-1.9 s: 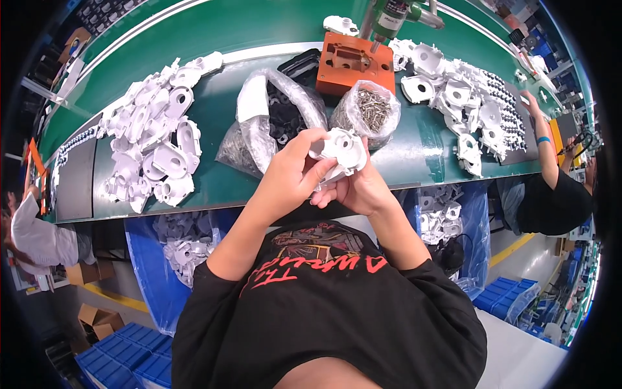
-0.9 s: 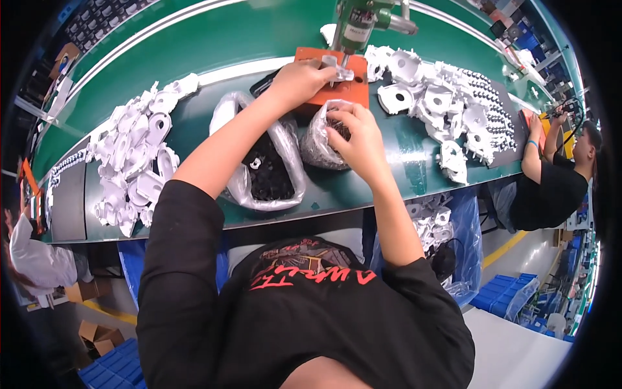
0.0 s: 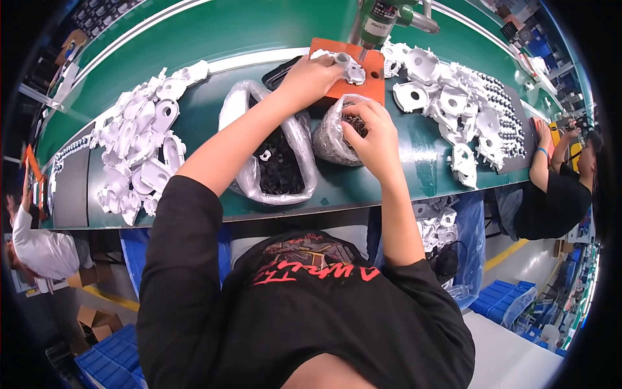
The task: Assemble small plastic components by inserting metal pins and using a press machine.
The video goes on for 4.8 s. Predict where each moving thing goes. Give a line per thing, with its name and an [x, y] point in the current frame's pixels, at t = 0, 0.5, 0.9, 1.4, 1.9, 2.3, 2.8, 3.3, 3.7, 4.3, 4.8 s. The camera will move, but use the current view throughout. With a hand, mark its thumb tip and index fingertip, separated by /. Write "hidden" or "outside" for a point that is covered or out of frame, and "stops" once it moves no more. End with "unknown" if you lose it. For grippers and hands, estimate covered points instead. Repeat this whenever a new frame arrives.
small black plastic cap: hidden hidden hidden hidden hidden hidden hidden [351, 50] [357, 69] stops
metal pin: hidden hidden hidden [367, 109] [355, 108] [354, 108] [351, 106] [372, 102] [379, 102] [360, 65] [360, 65]
left hand: [335, 76]/[335, 73] [326, 79]/[341, 62] [253, 147]/[256, 136] [246, 134]/[247, 124] [266, 124]/[267, 116] [273, 136]/[278, 125] [281, 128]/[275, 123] [350, 44]/[340, 45] [357, 65]/[357, 55] [341, 93]/[337, 71] [344, 94]/[338, 75]
right hand: [345, 124]/[347, 111] [345, 123]/[348, 112] [347, 121]/[350, 115] [367, 113]/[367, 106] [361, 114]/[359, 109] [360, 114]/[359, 107] [360, 112]/[359, 105] [374, 108]/[375, 102] [382, 107]/[382, 102] [366, 62]/[367, 60] [363, 64]/[364, 61]

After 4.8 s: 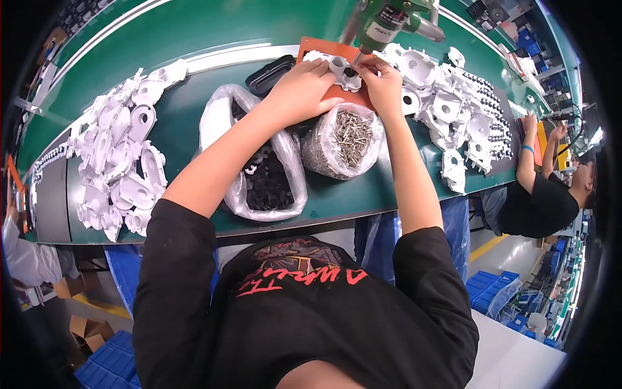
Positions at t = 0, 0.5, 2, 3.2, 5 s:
white plastic housing assembly: [336, 71] [336, 71] [312, 68] [309, 63] [152, 60]
metal press lever: [434, 13] [434, 13] [431, 13] [442, 82] [435, 5]
left hand: [335, 100]/[329, 79] [337, 100]/[331, 80] [339, 100]/[331, 80] [334, 92]/[329, 76] [216, 67]/[204, 44]
right hand: [356, 67]/[357, 63] [357, 68]/[357, 63] [451, 46]/[447, 34] [402, 196]/[420, 180] [382, 132]/[387, 118]

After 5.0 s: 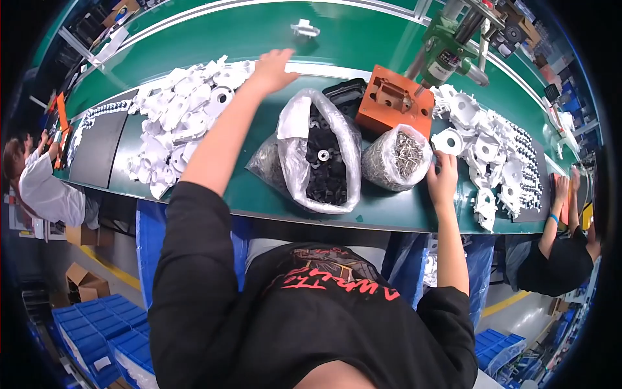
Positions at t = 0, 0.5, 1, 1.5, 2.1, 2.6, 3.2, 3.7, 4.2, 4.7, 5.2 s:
white plastic housing shell: hidden hidden [184, 105] [185, 91] [302, 169] [328, 207] [349, 188] [356, 154] [406, 95] [408, 97] [399, 98]
white plastic cover with round hole: [447, 143] [445, 136] [434, 172] [456, 187] [446, 179] [352, 201] [360, 193] [369, 153] [412, 102] [412, 105] [405, 107]
left hand: [299, 73]/[291, 50] [198, 117]/[194, 108] [197, 113]/[190, 108] [176, 85]/[183, 86] [283, 156]/[295, 140] [328, 182]/[340, 179] [326, 182]/[337, 169] [344, 173]/[333, 162] [388, 96]/[394, 91] [395, 103]/[395, 96] [380, 102]/[380, 92]
right hand: [429, 162]/[436, 151] [436, 147]/[440, 134] [427, 177]/[438, 154] [453, 181]/[462, 176] [456, 173]/[462, 168] [364, 196]/[356, 164] [365, 190]/[357, 172] [389, 170]/[394, 155] [395, 149]/[401, 139] [391, 152]/[395, 141] [392, 150]/[393, 139]

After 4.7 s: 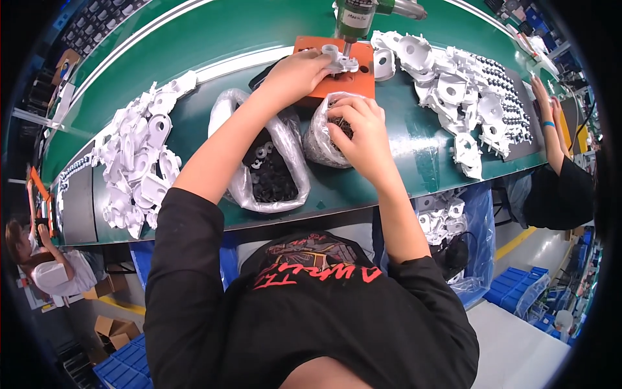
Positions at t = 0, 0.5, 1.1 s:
white plastic housing shell: [336, 59] [322, 65] [320, 66]
white plastic cover with round hole: [343, 66] [332, 72] [330, 72]
left hand: [326, 70]/[325, 62] [305, 75]/[304, 64] [244, 166]/[244, 152]

